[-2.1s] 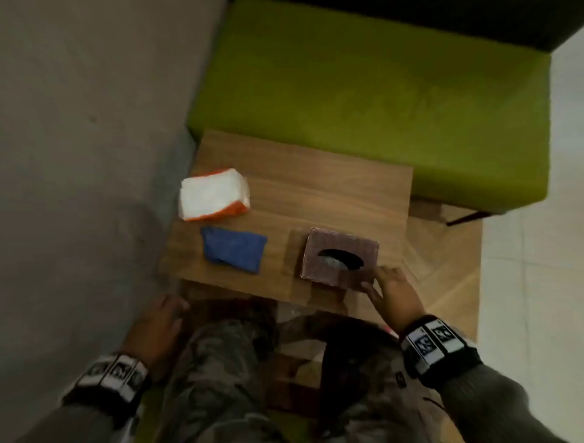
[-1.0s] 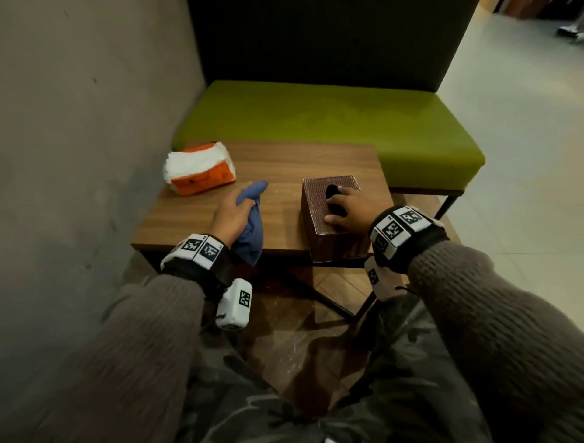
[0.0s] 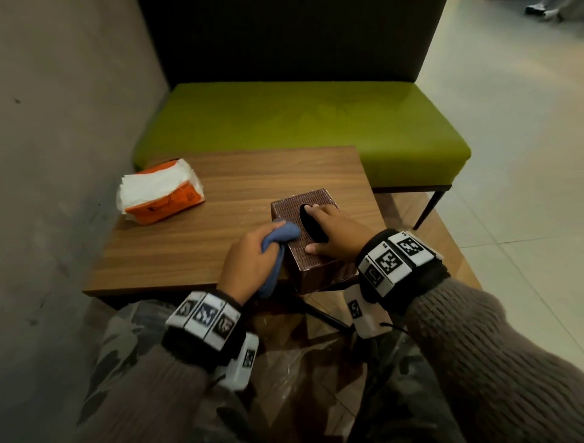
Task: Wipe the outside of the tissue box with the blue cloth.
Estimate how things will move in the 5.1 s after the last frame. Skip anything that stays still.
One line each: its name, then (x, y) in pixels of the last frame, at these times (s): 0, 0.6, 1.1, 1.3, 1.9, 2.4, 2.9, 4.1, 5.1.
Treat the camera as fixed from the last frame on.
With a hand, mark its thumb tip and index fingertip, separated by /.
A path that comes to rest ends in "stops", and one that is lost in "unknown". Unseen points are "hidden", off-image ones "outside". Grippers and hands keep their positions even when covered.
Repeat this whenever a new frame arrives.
brown woven tissue box: (310, 237) (310, 238) (307, 235) (308, 238) (308, 243) (297, 245) (296, 239) (290, 236) (293, 235)
blue cloth: (276, 248) (286, 248) (289, 265) (285, 245) (266, 259) (258, 241) (252, 228) (260, 236) (251, 232)
left hand: (279, 239)/(285, 220) (283, 247)/(290, 227) (283, 266)/(296, 245) (280, 249)/(289, 226) (270, 266)/(273, 246) (261, 246)/(264, 234) (251, 228)/(250, 214) (261, 236)/(261, 230) (252, 240)/(245, 216)
right hand: (306, 249)/(307, 203) (304, 248)/(296, 207) (301, 246)/(296, 206) (302, 248)/(297, 206) (280, 241)/(302, 209) (295, 251)/(294, 210) (282, 241)/(290, 205) (275, 238)/(296, 209) (290, 245)/(284, 204)

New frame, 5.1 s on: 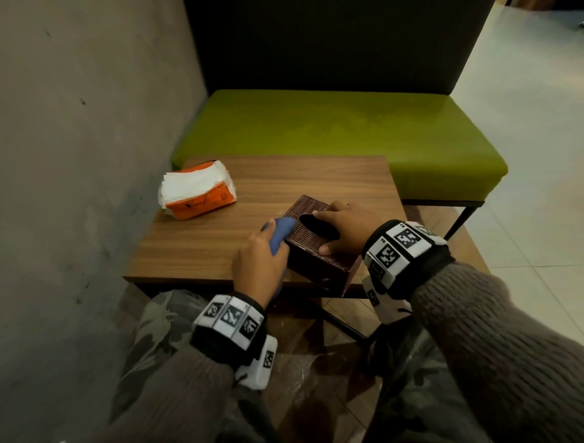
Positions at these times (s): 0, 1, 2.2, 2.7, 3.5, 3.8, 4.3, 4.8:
brown woven tissue box: (321, 240) (319, 239) (320, 227) (328, 238) (327, 233) (328, 236) (331, 240) (312, 227)
blue cloth: (281, 234) (298, 243) (311, 260) (294, 243) (325, 268) (311, 248) (303, 236) (309, 245)
left hand: (282, 242)/(277, 218) (290, 251)/(297, 224) (319, 266)/(312, 240) (296, 255)/(299, 238) (332, 285)/(334, 265) (315, 260)/(318, 245) (302, 244)/(309, 236) (312, 244)/(309, 241)
right hand: (318, 250)/(314, 209) (328, 251)/(318, 209) (317, 238)/(334, 218) (326, 244)/(337, 214) (323, 245)/(317, 212) (323, 244)/(316, 212) (326, 250)/(313, 216) (312, 262)/(353, 211)

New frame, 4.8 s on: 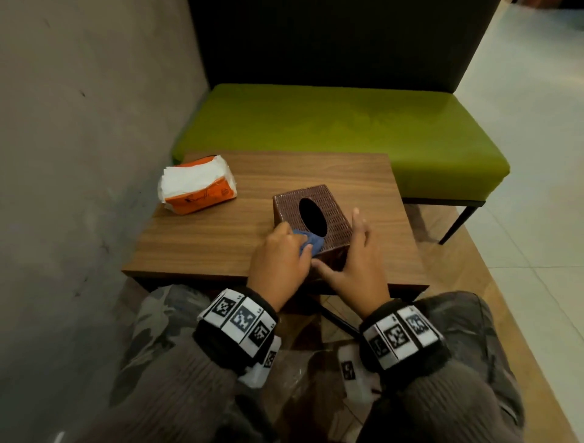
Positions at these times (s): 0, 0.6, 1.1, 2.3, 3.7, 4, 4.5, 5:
brown woven tissue box: (312, 225) (305, 227) (305, 228) (301, 232) (299, 232) (307, 235) (299, 235) (298, 235)
blue cloth: (309, 242) (309, 240) (308, 235) (326, 233) (327, 212) (294, 194) (258, 216) (259, 225)
left hand: (312, 241)/(309, 238) (309, 242)/(313, 233) (309, 244)/(311, 234) (326, 229)/(327, 218) (326, 218)/(331, 213) (290, 191)/(291, 186) (253, 225)/(259, 213) (258, 234)/(260, 226)
right hand: (312, 260)/(354, 209) (295, 275)/(342, 222) (302, 277)/(342, 220) (304, 284)/(360, 215) (301, 282)/(338, 226) stops

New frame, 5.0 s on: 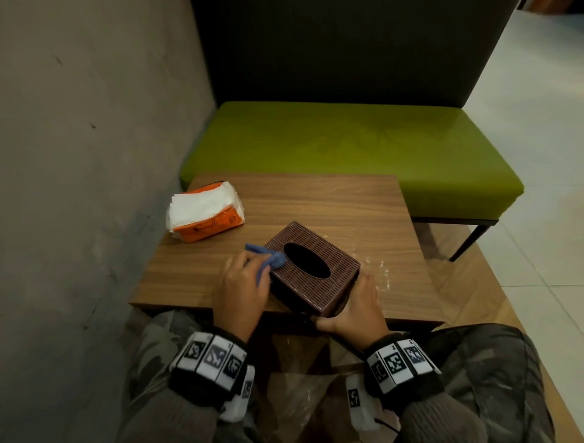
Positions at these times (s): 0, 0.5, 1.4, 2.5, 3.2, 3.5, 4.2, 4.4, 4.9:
brown woven tissue box: (308, 269) (306, 267) (303, 261) (311, 261) (321, 254) (318, 263) (313, 289) (315, 281) (336, 285)
blue cloth: (268, 260) (297, 280) (324, 260) (290, 252) (264, 311) (264, 314) (261, 293) (251, 257) (294, 303)
left hand: (267, 271)/(269, 261) (289, 294)/(297, 284) (363, 281)/(363, 268) (296, 274)/(295, 245) (300, 270)/(249, 244) (308, 287)/(245, 230) (286, 317)/(296, 217) (268, 259)/(248, 218) (287, 313)/(306, 289)
right hand: (311, 322)/(352, 260) (310, 322)/(353, 260) (311, 306)/(349, 255) (302, 311)/(354, 267) (301, 319)/(373, 263) (297, 328)/(357, 275) (318, 331)/(334, 252) (319, 317)/(351, 256) (341, 297)/(374, 259)

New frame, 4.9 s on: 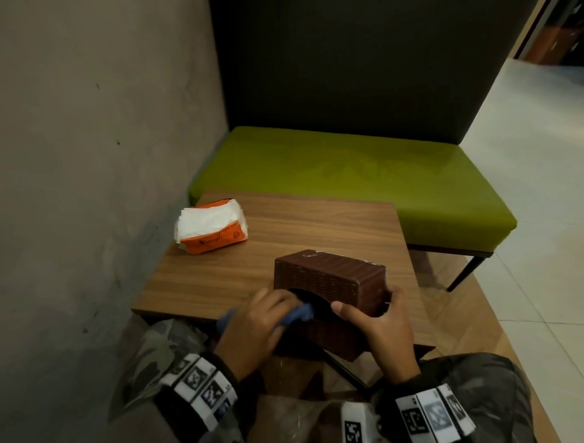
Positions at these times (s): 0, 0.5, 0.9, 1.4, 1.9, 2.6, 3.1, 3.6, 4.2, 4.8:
brown woven tissue box: (330, 300) (321, 300) (327, 292) (330, 284) (327, 286) (318, 301) (334, 304) (309, 292) (313, 302) (309, 301)
blue cloth: (290, 315) (310, 327) (287, 288) (289, 316) (292, 317) (314, 324) (287, 319) (336, 324) (276, 271) (270, 284)
left hand: (283, 324)/(302, 302) (311, 327)/(320, 321) (282, 290)/(291, 285) (283, 273)/(291, 281) (292, 273)/(298, 286) (307, 324)/(325, 317) (280, 318)/(301, 307) (333, 344)/(359, 319) (274, 286)/(280, 263) (265, 296)/(277, 283)
right hand: (334, 310)/(368, 278) (332, 305)/(357, 279) (335, 288)/(355, 269) (316, 317)/(366, 282) (329, 308)/(366, 278) (335, 301)/(354, 274) (355, 321)/(375, 278) (307, 362)/(349, 300) (318, 354)/(348, 292) (317, 353)/(347, 292)

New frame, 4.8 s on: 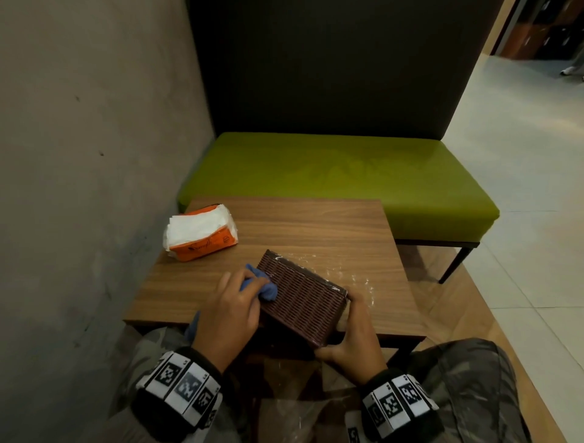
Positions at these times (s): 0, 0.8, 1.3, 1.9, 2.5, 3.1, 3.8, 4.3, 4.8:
brown woven tissue box: (299, 300) (285, 294) (282, 295) (281, 292) (297, 303) (298, 303) (302, 294) (308, 278) (299, 282)
blue cloth: (259, 285) (316, 301) (314, 289) (326, 293) (269, 262) (263, 264) (252, 277) (291, 283) (323, 302)
left hand: (255, 297)/(266, 283) (312, 316)/(319, 290) (312, 298)/(316, 277) (334, 309)/(343, 288) (268, 258)/(271, 243) (263, 267)/(266, 248) (269, 278)/(251, 265) (301, 294)/(299, 259) (329, 318)/(335, 288)
right hand: (310, 350)/(336, 288) (303, 349)/(330, 288) (301, 345)/(325, 287) (303, 334)/(327, 285) (303, 349)/(328, 291) (303, 349)/(326, 289) (272, 328)/(285, 264) (294, 325)/(336, 265) (309, 326)/(328, 282)

